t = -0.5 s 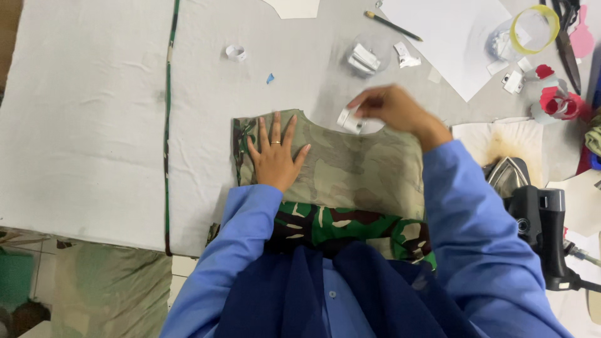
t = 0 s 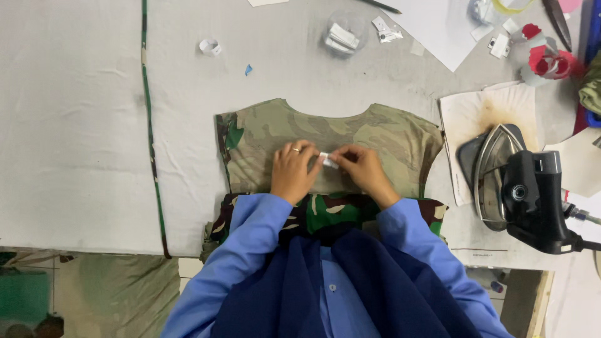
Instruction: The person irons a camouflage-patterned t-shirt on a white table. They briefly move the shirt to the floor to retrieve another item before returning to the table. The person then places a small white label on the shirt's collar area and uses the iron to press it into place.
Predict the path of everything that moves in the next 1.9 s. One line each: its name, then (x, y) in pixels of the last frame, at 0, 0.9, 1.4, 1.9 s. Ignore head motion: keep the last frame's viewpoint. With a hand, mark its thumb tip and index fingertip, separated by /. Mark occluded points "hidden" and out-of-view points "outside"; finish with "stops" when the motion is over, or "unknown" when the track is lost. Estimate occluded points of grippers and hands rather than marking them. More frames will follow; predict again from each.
small white printed label: (328, 160) (325, 143) stops
black and silver steam iron: (519, 188) (519, 188) (519, 188) (435, 147)
left hand: (324, 164)/(317, 159) (316, 153)/(281, 116) (297, 142)/(273, 115) (236, 128)/(234, 125)
right hand: (332, 162)/(334, 159) (336, 151)/(358, 145) (413, 147)/(436, 134) (412, 154)/(434, 134)

